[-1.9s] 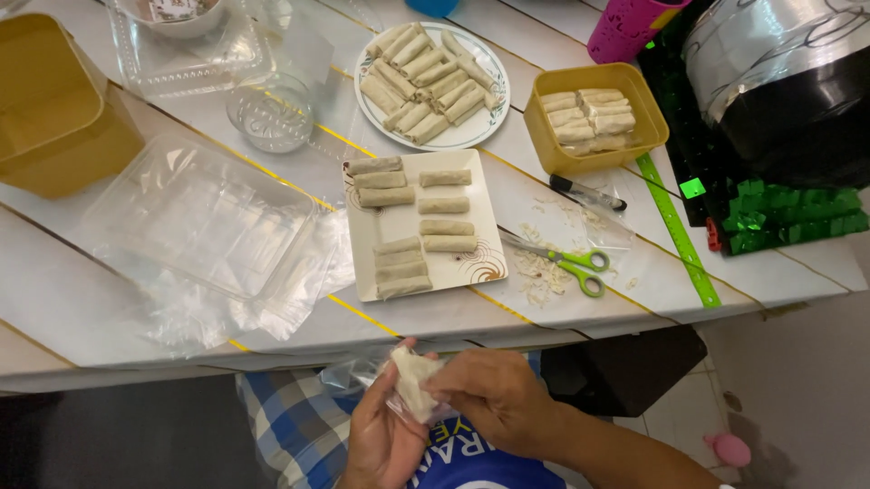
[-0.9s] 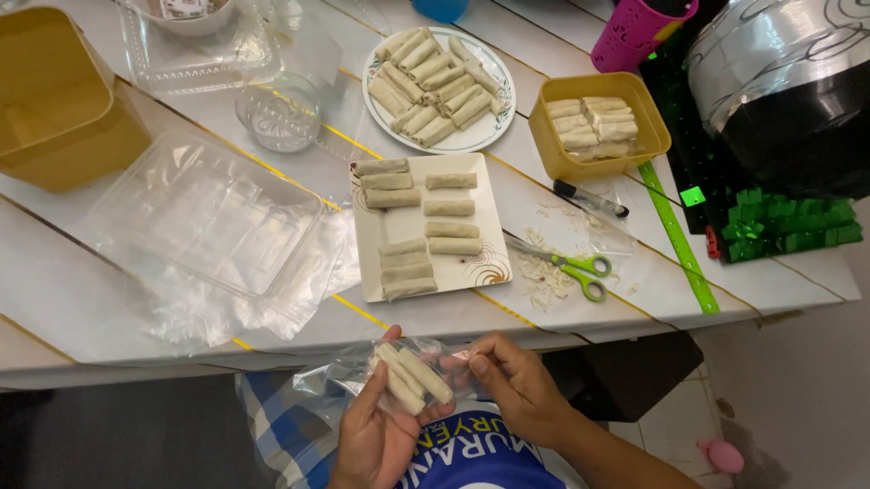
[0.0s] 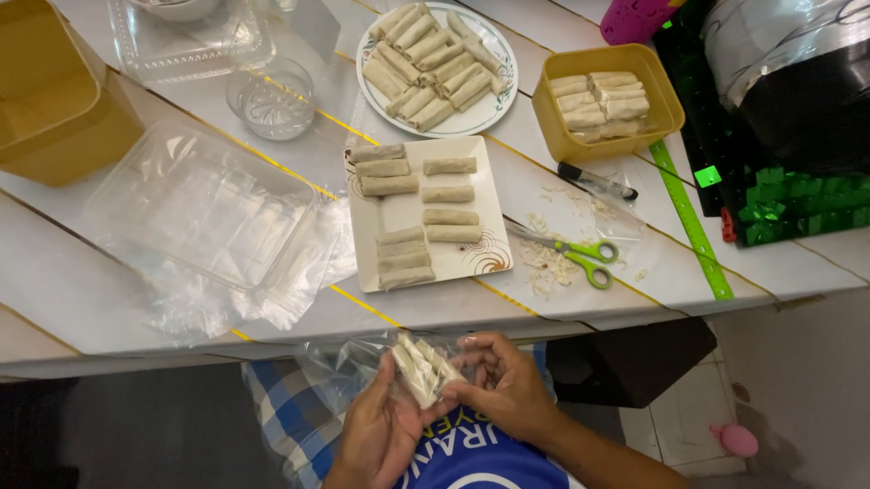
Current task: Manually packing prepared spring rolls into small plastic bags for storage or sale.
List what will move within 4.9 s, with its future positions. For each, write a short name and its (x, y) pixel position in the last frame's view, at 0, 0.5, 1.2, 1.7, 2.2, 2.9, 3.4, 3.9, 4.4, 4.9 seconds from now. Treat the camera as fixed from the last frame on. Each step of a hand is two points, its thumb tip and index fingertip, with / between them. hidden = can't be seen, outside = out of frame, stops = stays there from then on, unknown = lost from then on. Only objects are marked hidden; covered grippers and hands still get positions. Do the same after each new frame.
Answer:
clear plastic bag of spring rolls: (421, 369) (427, 363) (411, 363) (406, 378) (401, 381) (397, 380) (387, 372) (378, 364) (373, 364) (382, 362)
single spring roll: (450, 216) (450, 216) (450, 216) (450, 216) (450, 216) (450, 216) (450, 216) (448, 221) (466, 232) (466, 351)
left hand: (388, 357)/(426, 344) (394, 360)/(436, 349) (385, 360)/(422, 342) (375, 362)/(402, 334) (392, 374)/(396, 336) (400, 379)/(401, 340) (388, 374)/(382, 333) (368, 362)/(370, 327) (352, 359)/(369, 326) (363, 359)/(378, 327)
right hand: (446, 390)/(462, 349) (441, 389)/(454, 347) (454, 387)/(449, 347) (446, 403)/(441, 382) (438, 409)/(427, 381) (453, 415)/(430, 383) (482, 237)/(479, 214) (453, 220)/(463, 221) (484, 240)/(493, 241) (487, 353)/(485, 347)

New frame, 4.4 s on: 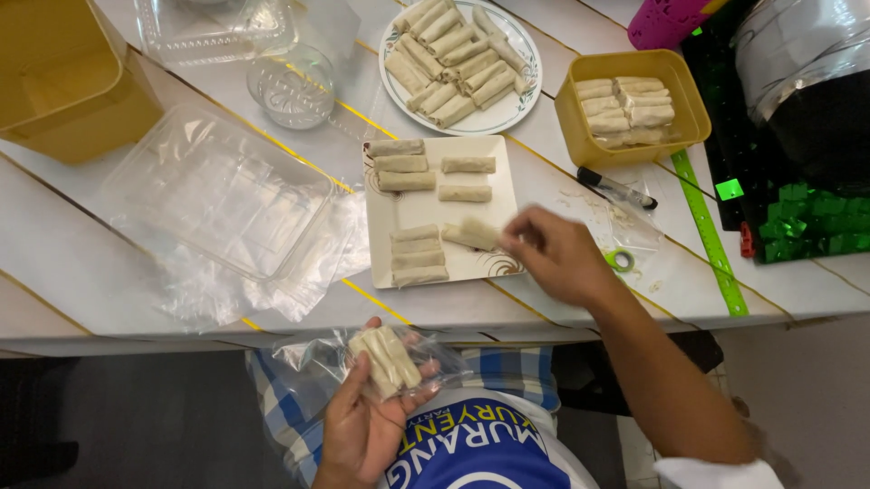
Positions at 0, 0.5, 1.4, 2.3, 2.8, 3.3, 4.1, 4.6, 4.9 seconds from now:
clear plastic bag of spring rolls: (383, 361) (392, 360) (397, 360) (403, 357) (395, 360) (384, 374) (376, 390) (394, 394) (394, 390)
single spring roll: (484, 232) (479, 353) (450, 357) hidden hidden hidden hidden hidden hidden
left hand: (364, 355)/(381, 322) (374, 356)/(389, 324) (383, 353)/(395, 323) (375, 350)/(396, 320) (374, 353)/(395, 320) (355, 365)/(377, 328) (341, 371)/(377, 336) (360, 370)/(395, 338) (354, 369)/(390, 336)
right hand: (502, 242)/(511, 244) (501, 357)/(499, 351) (463, 366)/(470, 361) (453, 390)/(445, 383) (429, 393)/(422, 394) (435, 411)/(426, 406) (419, 443)/(417, 419) (421, 404)/(412, 383) (428, 385)/(422, 390)

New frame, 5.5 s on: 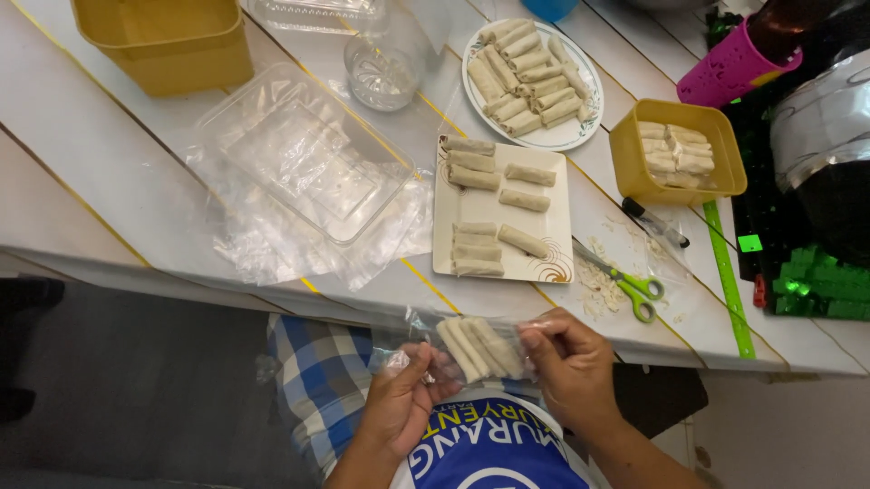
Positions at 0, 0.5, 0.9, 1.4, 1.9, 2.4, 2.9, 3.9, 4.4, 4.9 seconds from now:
clear plastic bag of spring rolls: (476, 349) (464, 356) (474, 348) (486, 346) (470, 336) (436, 311) (410, 296) (408, 305) (414, 295) (439, 292)
left hand: (426, 348)/(425, 355) (413, 344)/(425, 341) (424, 351)/(427, 352) (413, 335)/(415, 314) (427, 326)/(426, 332) (399, 308)/(404, 285) (386, 309)/(368, 255) (366, 291)/(385, 268) (369, 276)/(382, 258) (412, 281)/(411, 252)
right hand: (527, 335)/(523, 338) (512, 361)/(514, 357) (515, 362)/(518, 333) (524, 366)/(509, 319) (538, 344)/(519, 300) (515, 336)/(505, 296) (508, 332)/(508, 326) (498, 333)/(502, 319) (508, 338)/(497, 319) (520, 358)/(511, 340)

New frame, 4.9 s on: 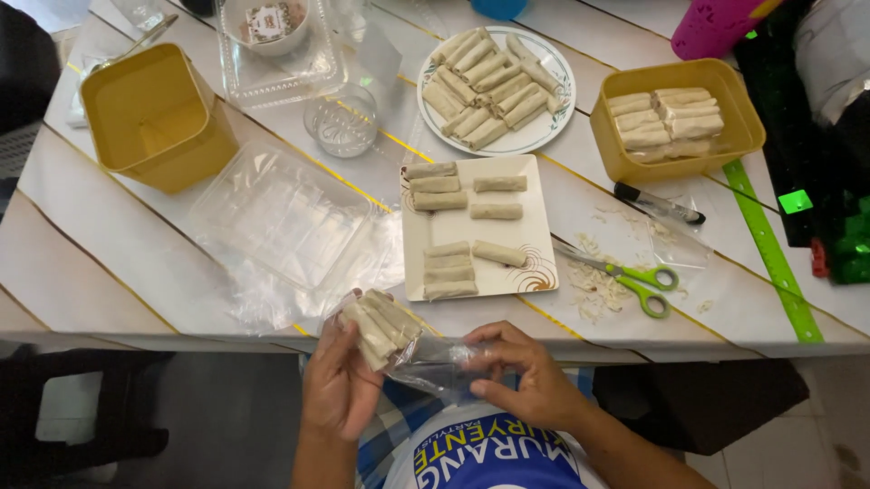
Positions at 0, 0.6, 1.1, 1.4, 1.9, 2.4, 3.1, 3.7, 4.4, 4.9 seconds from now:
clear plastic bag of spring rolls: (383, 330) (412, 350) (397, 320) (382, 294) (385, 282) (371, 273) (378, 268) (370, 266) (362, 266) (361, 266)
left hand: (354, 325)/(361, 295) (392, 323)/(408, 300) (354, 300)/(369, 278) (335, 282)/(347, 260) (362, 278)/(347, 250) (347, 269)/(330, 245) (352, 264)/(336, 239) (342, 256)/(327, 237) (334, 256)/(317, 236) (334, 260)/(317, 237)
right hand: (473, 385)/(463, 367) (446, 347)/(431, 313) (489, 341)/(480, 310) (509, 347)/(495, 336) (473, 353)/(468, 328) (463, 344)/(463, 298) (462, 338)/(452, 298) (478, 316)/(467, 308) (473, 291)/(476, 284) (455, 307)/(451, 306)

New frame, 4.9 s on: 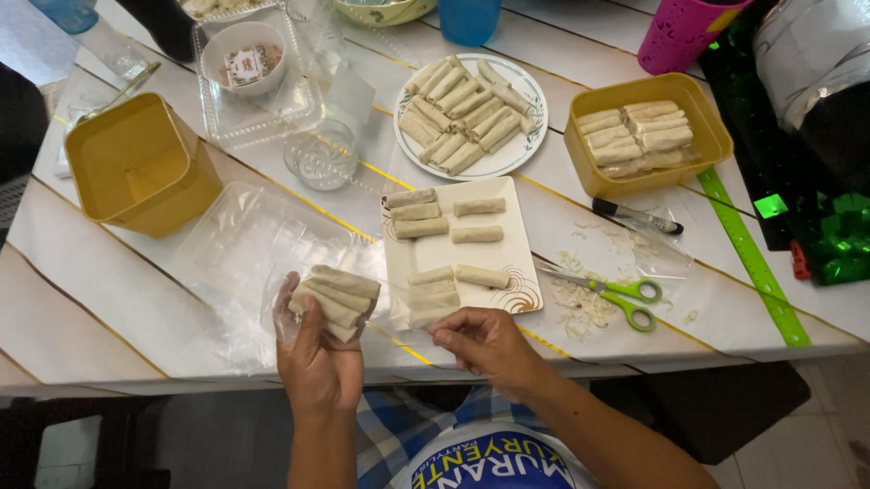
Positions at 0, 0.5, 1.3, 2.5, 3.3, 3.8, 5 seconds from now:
clear plastic bag of spring rolls: (339, 303) (350, 302) (370, 309) (380, 315) (369, 317) stops
left hand: (311, 299)/(294, 276) (299, 304)/(306, 278) (302, 315)/(326, 282) (318, 315)/(349, 288) (309, 319)/(333, 288) (306, 308)/(331, 287) (293, 294)/(313, 288)
right hand: (435, 337)/(432, 335) (442, 339)/(429, 310) (469, 328)/(470, 322) (475, 303)/(464, 307) (438, 331)/(427, 336) (463, 327)/(452, 283) (473, 329)/(454, 326)

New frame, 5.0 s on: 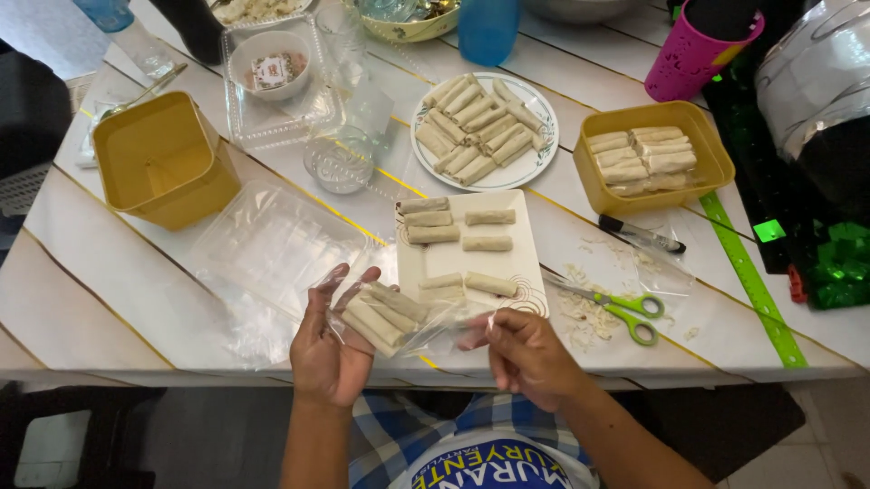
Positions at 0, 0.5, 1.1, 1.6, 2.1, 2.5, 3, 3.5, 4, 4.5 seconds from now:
clear plastic bag of spring rolls: (387, 318) (399, 336) (438, 393) (454, 352) (465, 339) (478, 344) (475, 329) (480, 322) (468, 340) (473, 343)
left hand: (315, 288)/(335, 284) (334, 290)/(368, 281) (402, 324)/(433, 326) (447, 337)/(438, 285) (446, 311)/(451, 312) (431, 306)/(430, 320) (451, 359)/(431, 328) (472, 370)/(450, 340) (432, 347)/(443, 330) (463, 369)/(445, 325)
right hand: (486, 331)/(467, 329) (457, 388)/(455, 387) (464, 404)/(452, 378) (461, 393)/(455, 316) (459, 379)/(466, 313) (477, 384)/(474, 317) (462, 360)/(484, 310) (465, 344)/(495, 304) (478, 352)/(480, 314) (477, 335)/(472, 308)

